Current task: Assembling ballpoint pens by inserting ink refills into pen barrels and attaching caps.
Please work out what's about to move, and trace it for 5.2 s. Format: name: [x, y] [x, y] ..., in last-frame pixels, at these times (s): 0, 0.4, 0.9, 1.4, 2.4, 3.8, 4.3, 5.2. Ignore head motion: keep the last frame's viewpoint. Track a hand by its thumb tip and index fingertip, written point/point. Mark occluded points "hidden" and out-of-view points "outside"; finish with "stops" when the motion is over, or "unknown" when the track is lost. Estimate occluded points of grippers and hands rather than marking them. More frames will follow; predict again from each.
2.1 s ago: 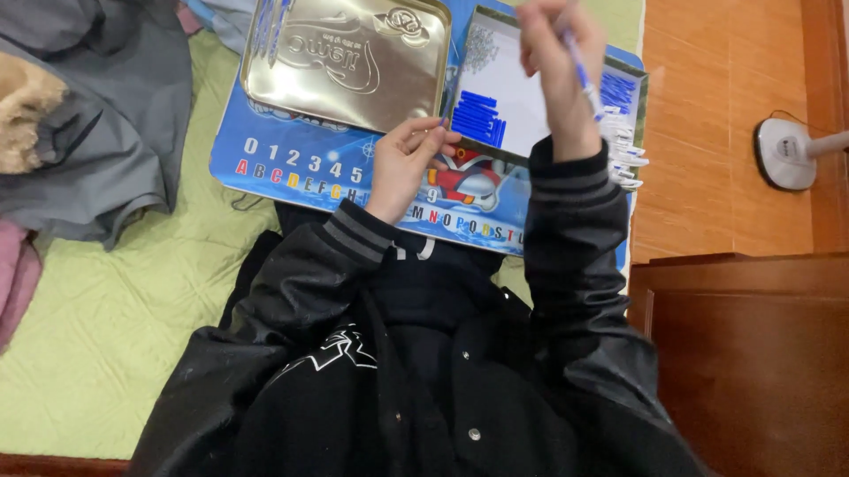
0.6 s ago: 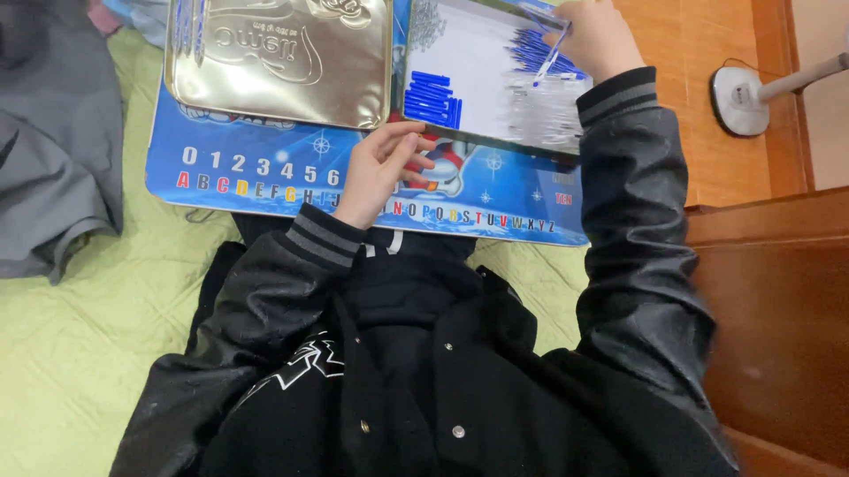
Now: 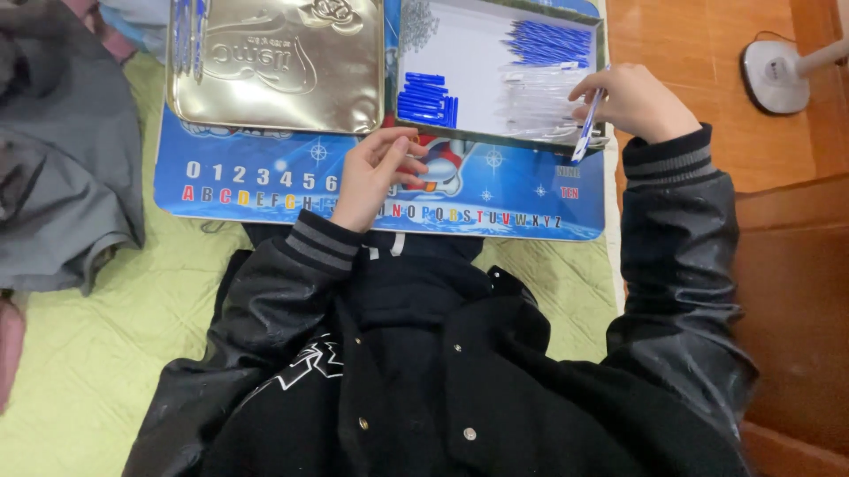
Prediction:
blue and white ballpoint pen: [586, 126] [544, 165] [515, 164] [509, 157] [457, 163] [460, 92] [436, 91] [468, 47]
clear pen with white clip: hidden [184, 26] [215, 10] outside [377, 90] [353, 75] [329, 88] outside
left hand: [408, 140]/[418, 133] [421, 165]/[446, 176] [223, 28]/[227, 12] [261, 22]/outside [382, 94]/[382, 78] [369, 83]/[368, 69] [321, 68]/[307, 45] [390, 105]/[396, 94]
right hand: [573, 114]/[573, 102] [498, 121]/[477, 127] [494, 152]/[480, 93] [478, 153]/[461, 77] [410, 112]/[406, 107] [424, 70]/[426, 73] [406, 84]/[413, 82] outside

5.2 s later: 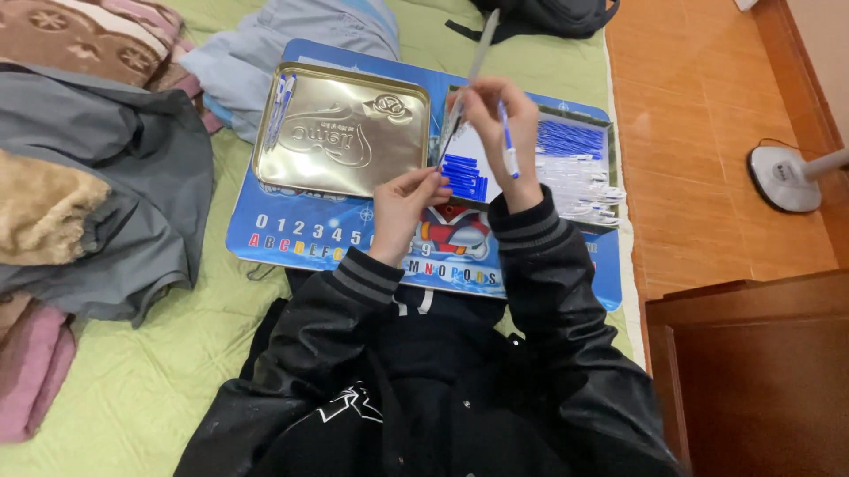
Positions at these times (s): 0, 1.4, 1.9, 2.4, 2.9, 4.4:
blue and white ballpoint pen: [507, 136] [485, 75] [468, 155] [569, 137] [600, 180] [575, 171]
clear pen with white clip: [478, 60] hidden hidden [556, 111] [577, 165] hidden
blue ink refill: [447, 143] [397, 120] [416, 152] hidden hidden hidden
left hand: [438, 177]/[442, 169] [396, 161]/[402, 159] [411, 163]/[414, 150] [416, 164]/[424, 162] [418, 165]/[427, 163] unknown
right hand: [464, 95]/[462, 95] [458, 79]/[468, 75] [413, 130]/[414, 132] [561, 125]/[568, 120] [590, 175]/[582, 171] [572, 152]/[567, 149]

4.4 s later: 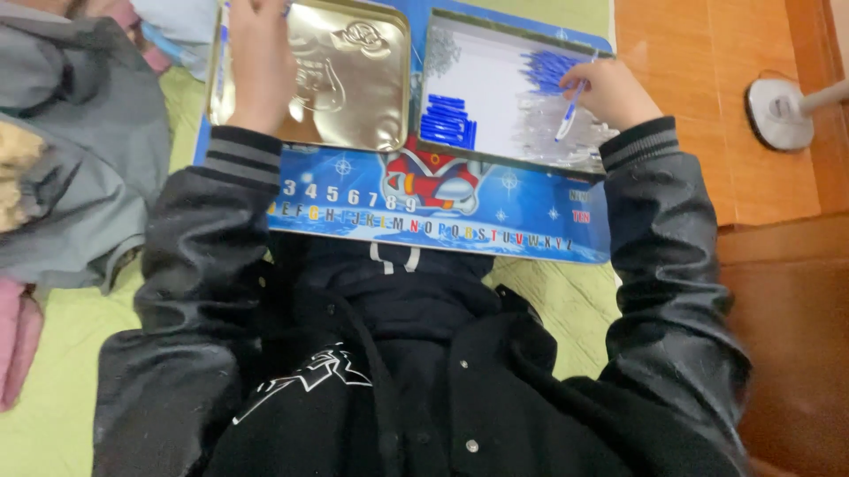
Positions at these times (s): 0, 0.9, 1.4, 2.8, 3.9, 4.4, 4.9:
blue and white ballpoint pen: [570, 111] [491, 176] [493, 179] [481, 99] [601, 39] [513, 17] [468, 82]
clear pen with white clip: hidden [405, 100] [414, 112] [386, 82] outside [537, 19] [538, 31]
blue ink refill: hidden hidden hidden hidden [429, 79] [396, 92] [387, 86]
right hand: [567, 89]/[562, 85] [444, 129]/[444, 111] [436, 124]/[432, 118] [442, 76]/[440, 81] outside [454, 2]/[456, 8] [402, 53]/[393, 62]

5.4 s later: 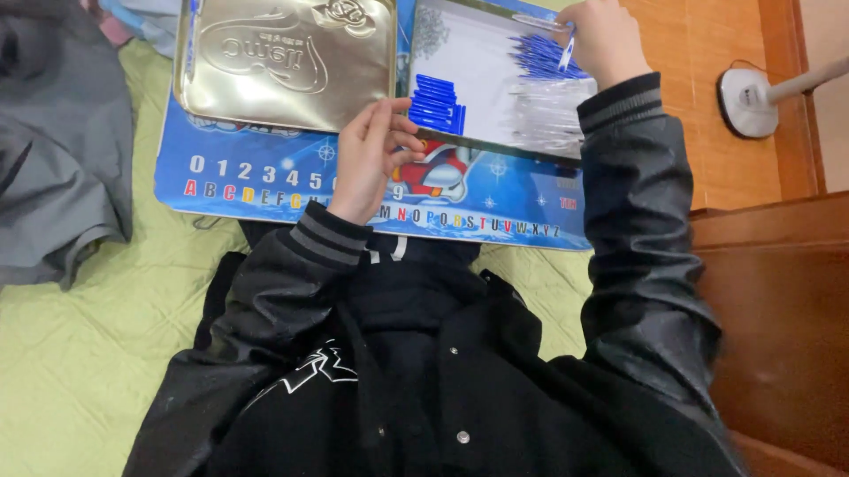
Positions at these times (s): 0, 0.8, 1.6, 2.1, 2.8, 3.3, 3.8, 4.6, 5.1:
blue and white ballpoint pen: [568, 50] [593, 106] [560, 98] [523, 123] [537, 185] [491, 196] [491, 191] [536, 119] [456, 94]
clear pen with white clip: [536, 23] [571, 92] hidden hidden hidden hidden hidden hidden hidden
clear pen with white clip: [191, 33] [191, 33] outside [311, 17] [405, 125] [407, 126] [408, 130] [411, 128] [410, 163]
blue pen cap: hidden hidden hidden hidden hidden hidden hidden [476, 75] [429, 85]
left hand: [389, 105]/[413, 102] [337, 61]/[357, 63] [208, 32]/[220, 19] [309, 49]/[307, 6] [412, 133]/[411, 104] [407, 128]/[397, 106] [412, 133]/[405, 116] [412, 139]/[414, 122] [392, 126]/[392, 104]
right hand: [570, 33]/[558, 24] [582, 94]/[577, 88] [544, 65]/[534, 63] [486, 79]/[476, 71] [505, 119]/[460, 105] [437, 147]/[435, 134] [432, 140]/[428, 132] [480, 69]/[474, 59] [427, 79]/[428, 77]

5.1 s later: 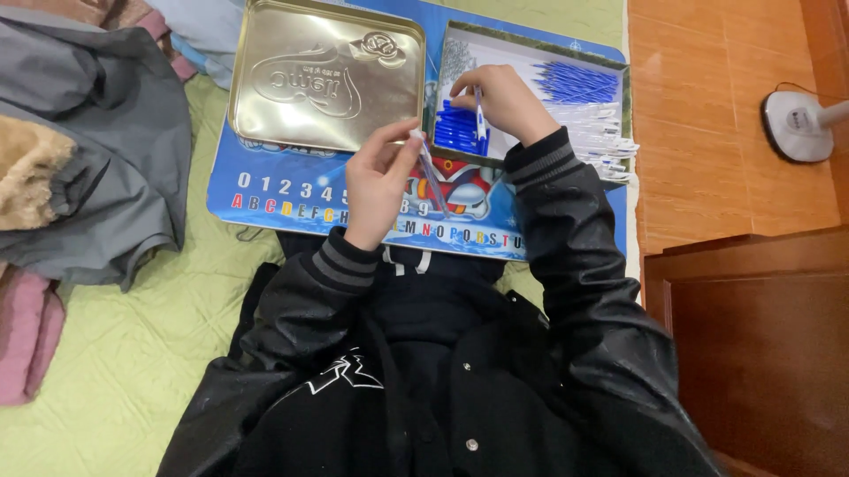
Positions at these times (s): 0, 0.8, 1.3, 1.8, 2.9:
blue and white ballpoint pen: [479, 113] [527, 92] [500, 118] [478, 54] hidden
clear pen with white clip: [430, 172] [484, 44] [454, 74] [458, 29] hidden
blue ink refill: hidden [447, 110] [436, 113] [435, 97] hidden
left hand: [415, 140]/[415, 120] [435, 151]/[442, 139] [429, 147]/[437, 135] [421, 145]/[432, 135] [421, 142]/[449, 152]
right hand: [452, 100]/[453, 98] [482, 35]/[464, 43] [447, 78]/[440, 87] [452, 56]/[460, 66] unknown

